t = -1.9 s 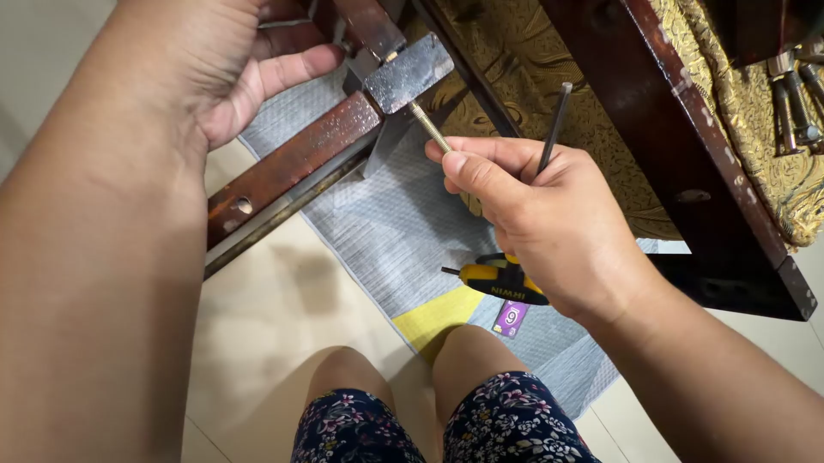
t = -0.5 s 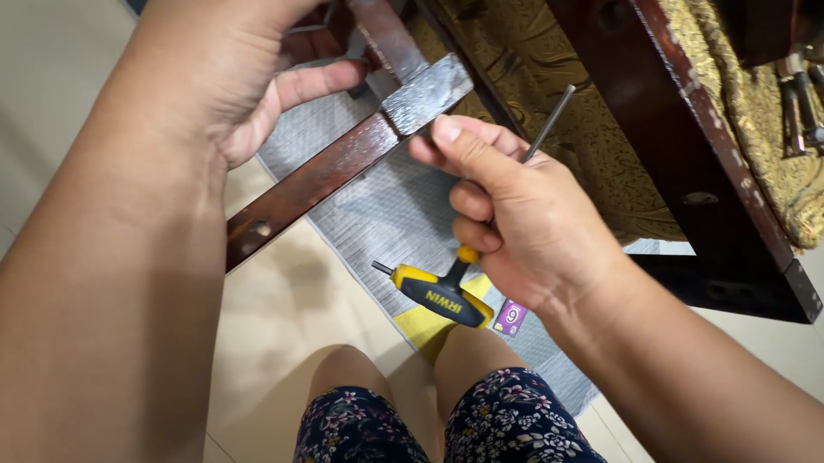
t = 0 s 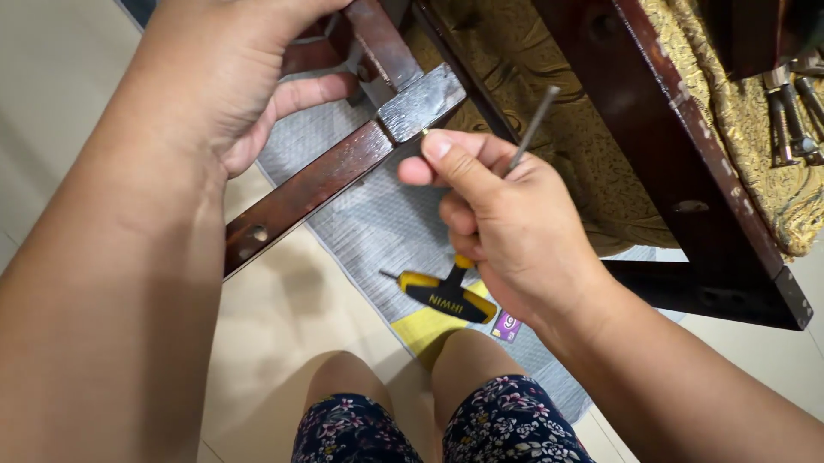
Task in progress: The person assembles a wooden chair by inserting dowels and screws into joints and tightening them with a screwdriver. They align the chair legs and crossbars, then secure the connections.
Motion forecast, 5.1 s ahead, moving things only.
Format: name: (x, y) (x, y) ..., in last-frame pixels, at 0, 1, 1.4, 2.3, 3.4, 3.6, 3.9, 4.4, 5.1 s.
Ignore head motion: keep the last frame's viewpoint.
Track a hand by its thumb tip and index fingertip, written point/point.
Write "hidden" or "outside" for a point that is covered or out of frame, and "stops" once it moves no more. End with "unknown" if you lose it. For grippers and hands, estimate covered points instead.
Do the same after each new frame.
yellow and black T-handle hex key: (465, 258) (494, 251) (484, 258) (462, 177) (450, 263) (445, 272) (485, 271) (465, 252) (475, 269)
long brass bolt: (425, 132) (422, 134) (422, 139) (424, 149) hidden hidden (419, 140) hidden hidden
dark wooden crossbar with dowels: (376, 32) (364, 34) (363, 34) (366, 44) (373, 45) (372, 41) (362, 43) (365, 46) (362, 41)
dark wooden chair leg frame: (360, 150) (360, 150) (360, 150) (360, 150) (360, 150) (360, 150) (360, 150) (353, 172) (351, 167)
left hand: outside outside outside outside outside outside outside/(338, 0) (315, 5)/outside outside
right hand: (441, 141)/(429, 154) (408, 151)/(422, 155) (431, 141)/(409, 169) (410, 160)/(419, 184) (426, 141)/(422, 182) (439, 146)/(423, 184) (446, 150)/(440, 154) (378, 112)/(381, 108) (378, 130)/(395, 127)

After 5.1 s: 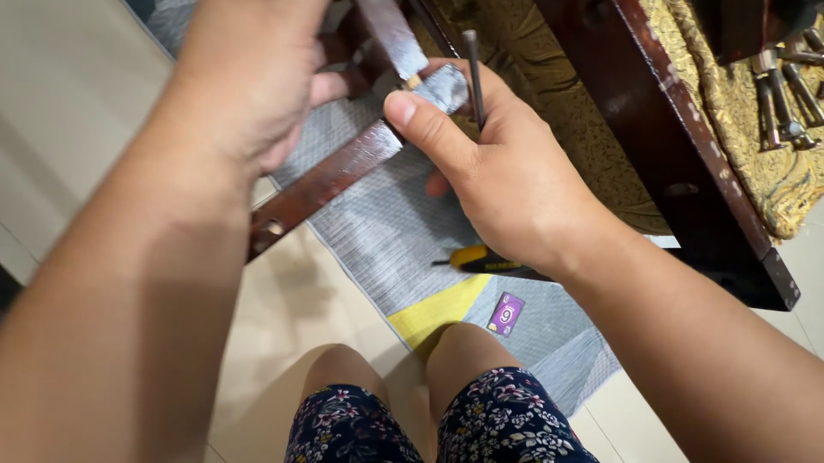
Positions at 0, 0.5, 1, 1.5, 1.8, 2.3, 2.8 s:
yellow and black T-handle hex key: (489, 253) (489, 257) (505, 241) (506, 245) (511, 253) (516, 251) (487, 180)
dark wooden crossbar with dowels: (384, 23) (386, 26) (385, 23) (389, 17) outside outside outside
right hand: (399, 112)/(412, 112) (456, 120)/(416, 164) (431, 151)/(436, 148) (438, 151)/(448, 154) (429, 148)/(437, 159) (431, 135)/(433, 153) (376, 20)/outside

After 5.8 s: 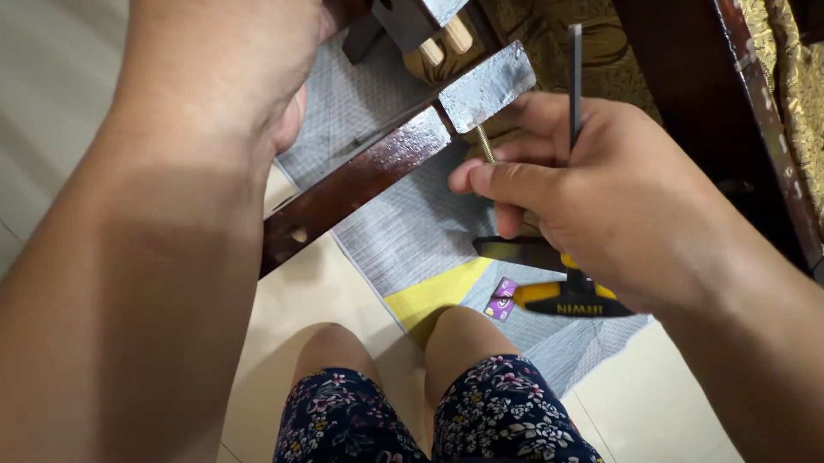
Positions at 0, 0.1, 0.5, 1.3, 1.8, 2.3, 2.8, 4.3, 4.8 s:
yellow and black T-handle hex key: (573, 262) (572, 262) (572, 266) (572, 263) (569, 250) (520, 211) (518, 168) (509, 163) (512, 160)
long brass bolt: (485, 144) (490, 142) (493, 141) (494, 145) (496, 138) (487, 113) hidden hidden hidden
dark wooden crossbar with dowels: hidden hidden hidden (430, 5) (443, 7) outside outside outside outside
dark wooden chair leg frame: (409, 144) (412, 142) (414, 132) (420, 148) (424, 141) (410, 98) (402, 71) hidden hidden
right hand: (485, 175)/(485, 156) (492, 166)/(485, 150) (511, 174)/(500, 100) (498, 168)/(479, 147) (490, 161)/(479, 172) (524, 30)/(452, 49) outside/(465, 85) (434, 46)/(420, 71) outside/(459, 76)

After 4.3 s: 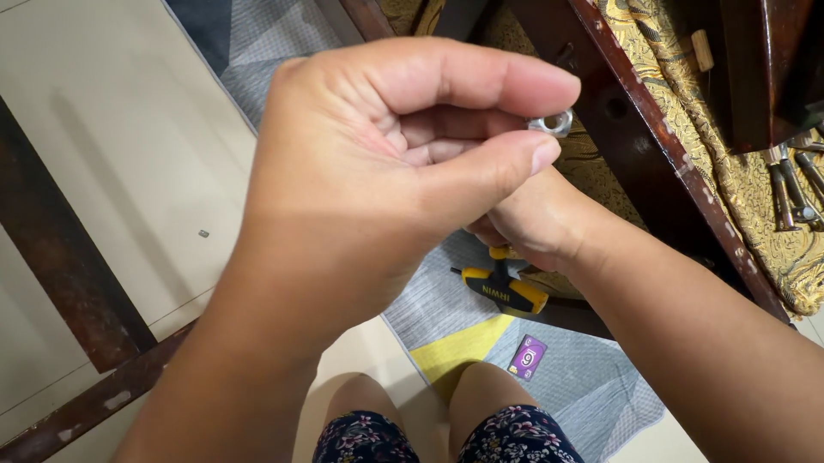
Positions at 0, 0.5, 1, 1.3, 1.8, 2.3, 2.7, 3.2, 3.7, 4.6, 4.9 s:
yellow and black T-handle hex key: (498, 253) (501, 246) (505, 249) (499, 257) (501, 256) (499, 253) (499, 252) (500, 250) (502, 253) (501, 280) (512, 299)
dark wooden crossbar with dowels: (368, 19) (392, 48) (410, 79) (416, 90) (419, 87) (412, 83) (410, 78) (407, 74) (412, 77) (409, 92) (410, 89)
small silver barrel nut: (554, 123) (485, 117) (372, 110) (408, 134) (415, 140) (408, 136) (412, 132) hidden hidden hidden hidden
left hand: (527, 146)/(538, 86) (450, 124)/(468, 100) (365, 109)/(373, 104) (394, 137)/(396, 133) (405, 135)/(404, 134) (395, 130)/(399, 132) (399, 129)/(402, 131) (402, 129)/(400, 130) (378, 73)/(392, 103) (412, 73)/(404, 111) (408, 69)/(403, 103)
right hand: (431, 166)/(421, 182) (453, 127)/(452, 179) (449, 109)/(478, 184) (456, 109)/(487, 194) (457, 109)/(474, 187) (448, 107)/(471, 184) (450, 107)/(471, 184) (447, 105)/(466, 182) (448, 110)/(467, 182) (489, 160)/(437, 154) (475, 201)/(473, 189)

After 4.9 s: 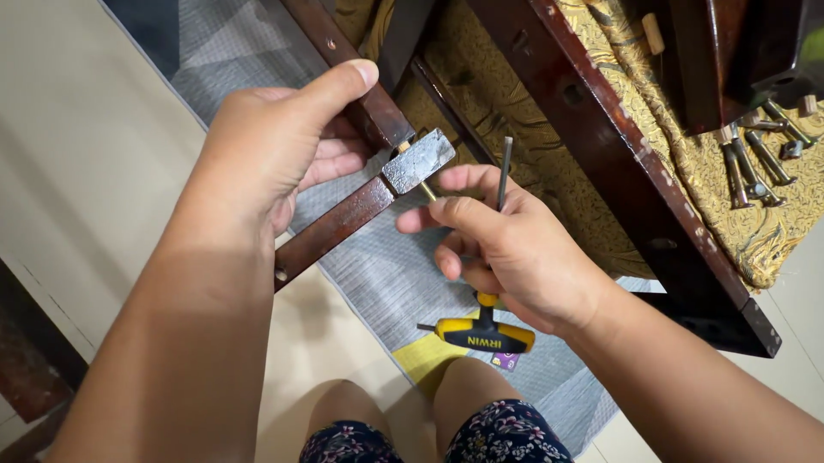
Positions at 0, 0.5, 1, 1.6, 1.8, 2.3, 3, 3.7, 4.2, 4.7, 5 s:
yellow and black T-handle hex key: (487, 298) (473, 291) (462, 296) (453, 303) (474, 205) (444, 306) (448, 307) (463, 212) (503, 323) (515, 334) (528, 304)
long brass bolt: (429, 193) hidden hidden (417, 181) (422, 183) (421, 181) (418, 181) stops
dark wooden crossbar with dowels: (367, 93) (369, 92) (375, 93) (365, 92) (368, 93) (371, 93) (373, 94) (373, 108) (366, 111) stops
left hand: (360, 73)/(363, 106) (368, 78)/(363, 107) (367, 70)/(362, 100) (362, 71)/(364, 96) (361, 72)/(365, 92) (360, 73)/(359, 91) (367, 69)/(364, 95) (355, 79)/(354, 92) (354, 79)/(353, 97) (348, 82)/(347, 94) (357, 80)/(357, 99)
right hand: (443, 203)/(442, 189) (434, 193)/(427, 199) (434, 180)/(421, 209) (431, 189)/(412, 215) (418, 189)/(413, 207) (440, 173)/(404, 208) (418, 183)/(405, 213) (468, 244)/(453, 227) (455, 255)/(445, 238) (462, 255)/(450, 239) (471, 240)/(453, 238)

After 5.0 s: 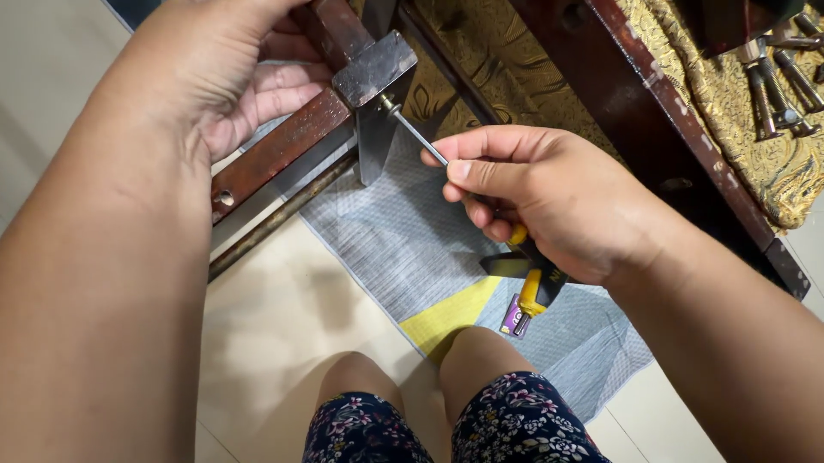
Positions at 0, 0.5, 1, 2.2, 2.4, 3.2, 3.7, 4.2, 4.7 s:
yellow and black T-handle hex key: (516, 235) (501, 245) (411, 127) (494, 267) (575, 246) (504, 271) (483, 248) (481, 258) (486, 251)
long brass bolt: (389, 105) (387, 96) (388, 99) (382, 97) (379, 92) (385, 104) stops
dark wooden crossbar with dowels: (331, 23) (328, 6) (332, 12) (325, 5) (318, 5) (330, 13) stops
left hand: outside/(323, 14) outside outside/(318, 3) outside outside outside/(313, 7) outside/(315, 6) stops
right hand: (452, 166)/(435, 169) (427, 145)/(418, 166) (414, 145)/(401, 146) (414, 156)/(383, 156) (426, 153)/(423, 121) (413, 160)/(415, 171) (423, 155)/(399, 165) (415, 157)/(412, 178) (413, 149)/(416, 167)

